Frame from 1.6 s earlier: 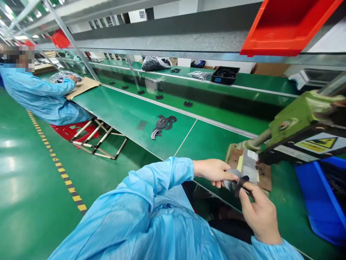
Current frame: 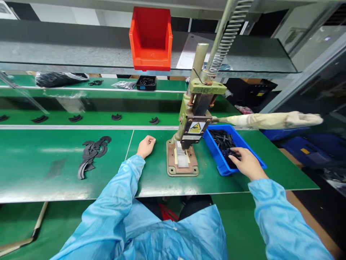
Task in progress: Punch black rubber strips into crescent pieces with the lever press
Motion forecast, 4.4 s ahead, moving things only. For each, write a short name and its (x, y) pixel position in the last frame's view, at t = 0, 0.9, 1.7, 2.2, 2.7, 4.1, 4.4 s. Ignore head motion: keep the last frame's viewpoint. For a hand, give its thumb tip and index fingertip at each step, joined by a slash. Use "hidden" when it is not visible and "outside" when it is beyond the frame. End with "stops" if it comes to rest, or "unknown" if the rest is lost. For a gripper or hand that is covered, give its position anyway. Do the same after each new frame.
cloth-wrapped press lever: (270, 121) (270, 121) (270, 121) (270, 121) (250, 140) (220, 150) (222, 150)
black rubber strip: (235, 154) (238, 151) (181, 184) (174, 164) (179, 152) stops
left hand: (155, 140)/(154, 141) (156, 151)/(154, 152) (180, 189)/(181, 184) (171, 166)/(172, 165) (175, 156)/(179, 154) unknown
right hand: (229, 156)/(230, 150) (236, 151)/(235, 149) (185, 187)/(187, 173) (197, 174)/(202, 158) (255, 143)/(254, 139) (220, 176)/(223, 179) (220, 176)/(224, 180)

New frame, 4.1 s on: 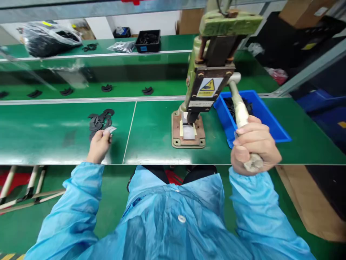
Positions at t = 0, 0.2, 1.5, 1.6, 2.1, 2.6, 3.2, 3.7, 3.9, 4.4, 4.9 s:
cloth-wrapped press lever: (242, 116) (244, 116) (244, 113) (241, 113) (240, 113) (241, 115) (245, 117) (245, 117) (245, 117) (277, 102) outside
black rubber strip: (188, 124) (188, 124) (188, 124) (188, 124) (188, 124) (188, 124) (188, 124) (188, 124) (188, 124) (188, 125) (188, 138)
dark crescent piece: hidden (157, 126) (188, 127) (188, 127) (188, 127) (188, 127) (188, 127) (188, 127) (188, 127) (188, 127) (185, 138)
dark crescent piece: hidden hidden hidden hidden (108, 115) (135, 121) (178, 127) (181, 123) (181, 124) (182, 126) (176, 140)
right hand: (235, 147)/(238, 151) (235, 147)/(239, 152) (237, 147)/(238, 150) (236, 147)/(239, 149) (235, 147)/(241, 150) (236, 145)/(239, 150) (236, 147)/(238, 151) (237, 147)/(239, 152) (237, 147)/(239, 151) (284, 125)/(293, 111) (186, 146)/(189, 137)

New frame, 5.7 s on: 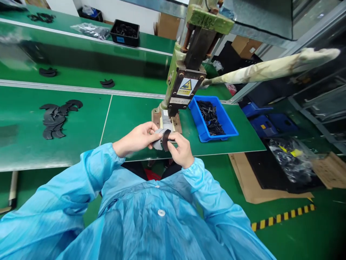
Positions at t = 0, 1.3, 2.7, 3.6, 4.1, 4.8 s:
black rubber strip: (169, 139) (138, 79) stops
dark crescent piece: (165, 139) (138, 80) stops
dark crescent piece: (158, 140) (138, 82) stops
black rubber strip: hidden hidden (209, 126) (176, 144) (170, 146) (167, 120)
left hand: (165, 133)/(157, 134) (143, 101)/(140, 100) (142, 118)/(140, 119) (173, 151)/(173, 145) (168, 151)/(168, 147) (162, 122)/(165, 122)
right hand: (167, 142)/(166, 140) (209, 126)/(211, 121) (204, 126)/(206, 126) (184, 143)/(185, 141) (176, 146)/(178, 144) (308, 63)/(277, 48)

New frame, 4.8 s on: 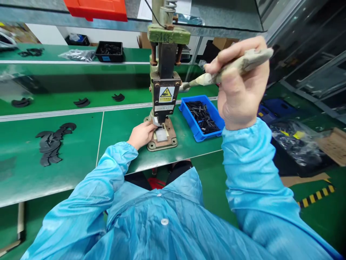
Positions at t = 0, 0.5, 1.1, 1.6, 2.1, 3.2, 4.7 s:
cloth-wrapped press lever: (224, 72) (191, 112) (192, 110) (193, 111) (193, 112) (196, 113) (191, 110)
dark crescent piece: hidden (61, 123) (63, 123) (92, 121) (119, 130) (150, 125) (159, 128)
left hand: (154, 129)/(157, 128) (155, 130)/(159, 129) (64, 126)/(63, 121) (94, 126)/(97, 122) (124, 135)/(120, 132) (151, 125)/(145, 129) (65, 132)/(59, 128)
right hand: (246, 63)/(226, 51) (191, 139)/(197, 142) (194, 142)/(200, 140) (192, 140)/(199, 139) (192, 136)/(198, 139) (191, 138)/(196, 142) (193, 138)/(199, 139)

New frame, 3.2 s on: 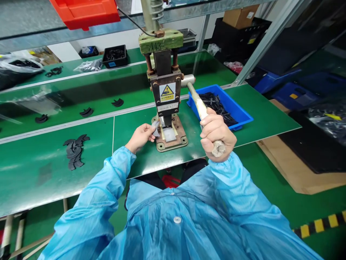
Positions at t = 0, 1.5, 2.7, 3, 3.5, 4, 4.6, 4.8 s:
cloth-wrapped press lever: (202, 110) (199, 107) (199, 110) (200, 110) (200, 110) (200, 109) (234, 51) (234, 51)
black rubber strip: (167, 127) (167, 127) (167, 127) (167, 127) (167, 127) (166, 127) (166, 141) (169, 147)
dark crescent piece: (156, 127) (167, 129) (167, 129) (167, 129) (167, 129) (167, 129) (162, 140) (165, 148)
dark crescent piece: hidden (82, 138) (151, 135) (158, 127) (159, 127) (160, 128) (155, 143) (159, 148)
left hand: (158, 126)/(152, 131) (84, 140)/(79, 137) (154, 135)/(150, 137) (161, 126)/(156, 128) (163, 127)/(157, 129) (164, 127)/(160, 129) (159, 141)/(153, 145) (164, 147)/(156, 151)
right hand: (199, 140)/(206, 143) (201, 140)/(210, 139) (199, 140)/(206, 142) (199, 139)/(206, 142) (201, 138)/(206, 142) (204, 137)/(208, 140) (168, 146)/(169, 136) (163, 150)/(166, 147)

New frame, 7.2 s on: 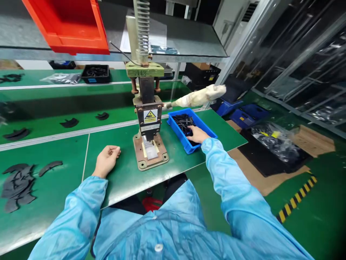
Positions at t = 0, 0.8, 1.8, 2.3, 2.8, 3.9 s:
cloth-wrapped press lever: (198, 97) (198, 97) (198, 97) (195, 103) (177, 129) (173, 129)
black rubber strip: hidden (187, 130) (148, 171) (145, 145) (144, 145) (139, 144)
left hand: (119, 148)/(117, 149) (123, 151)/(122, 152) (149, 173)/(149, 171) (141, 147)/(145, 145) (142, 147)/(147, 145) (57, 161)/(56, 159)
right hand: (186, 137)/(188, 127) (185, 129)/(188, 128) (159, 171)/(156, 158) (189, 100)/(182, 97) (178, 155)/(179, 155) (178, 153)/(180, 155)

